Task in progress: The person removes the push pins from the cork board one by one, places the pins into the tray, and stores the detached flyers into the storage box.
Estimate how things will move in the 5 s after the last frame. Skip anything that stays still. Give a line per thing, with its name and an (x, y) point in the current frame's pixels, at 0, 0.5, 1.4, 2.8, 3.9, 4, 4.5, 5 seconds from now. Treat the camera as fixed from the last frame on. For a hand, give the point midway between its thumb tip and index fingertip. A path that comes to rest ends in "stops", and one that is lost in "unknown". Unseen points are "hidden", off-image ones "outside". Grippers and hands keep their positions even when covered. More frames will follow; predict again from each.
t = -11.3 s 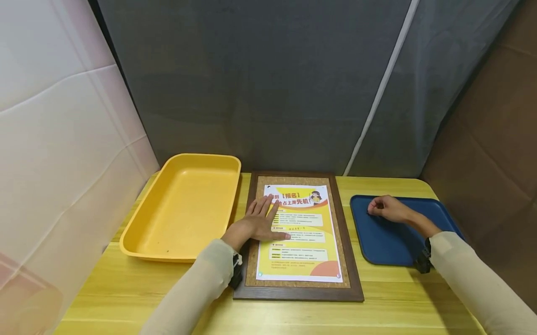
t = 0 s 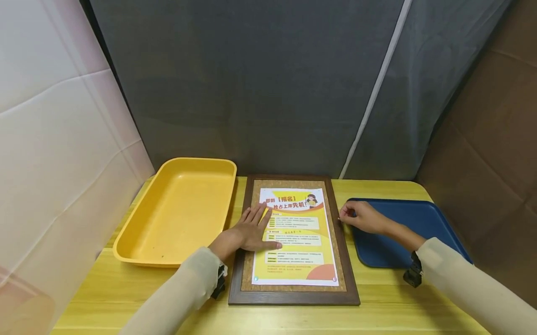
dark metallic push pin: (339, 219) (356, 220) (371, 221) (369, 220) hidden hidden (368, 218) (368, 218)
right hand: (329, 218) (344, 219) (358, 220) (358, 218) (337, 231) (335, 233) (325, 249) (322, 266)

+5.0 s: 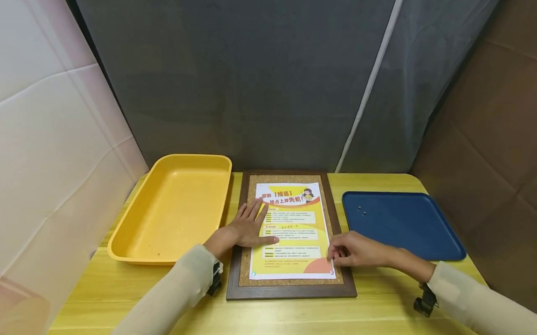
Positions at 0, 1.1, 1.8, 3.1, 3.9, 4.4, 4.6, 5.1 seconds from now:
pink push pin: (332, 273) (332, 272) (332, 272) (333, 272) (334, 255) (340, 242) (342, 239) (350, 230)
right hand: (319, 260) (319, 270) (320, 271) (322, 272) (324, 256) (330, 243) (332, 239) (340, 231)

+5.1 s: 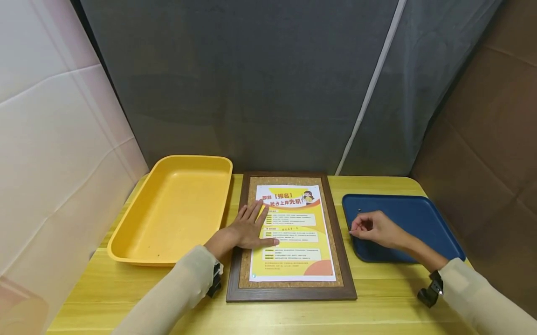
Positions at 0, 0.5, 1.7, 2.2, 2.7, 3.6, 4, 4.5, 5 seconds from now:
pink push pin: (350, 232) (360, 226) (371, 221) stops
right hand: (340, 233) (349, 228) (361, 222) (361, 222) (359, 217) (325, 224) (310, 233) (289, 244) (267, 258)

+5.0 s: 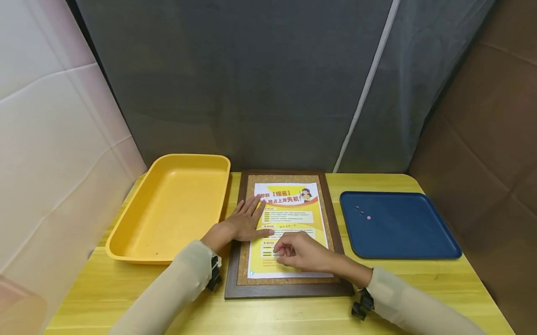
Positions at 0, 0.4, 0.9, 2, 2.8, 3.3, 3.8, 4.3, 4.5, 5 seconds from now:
light blue push pin: (252, 273) (252, 273) (252, 273) (252, 272) (252, 272) (252, 272) (254, 274) (260, 268) (264, 265) (276, 254)
right hand: (265, 256) (253, 263) (246, 268) (243, 270) (244, 270) (244, 271) (246, 273) (251, 266) (255, 263) (267, 252)

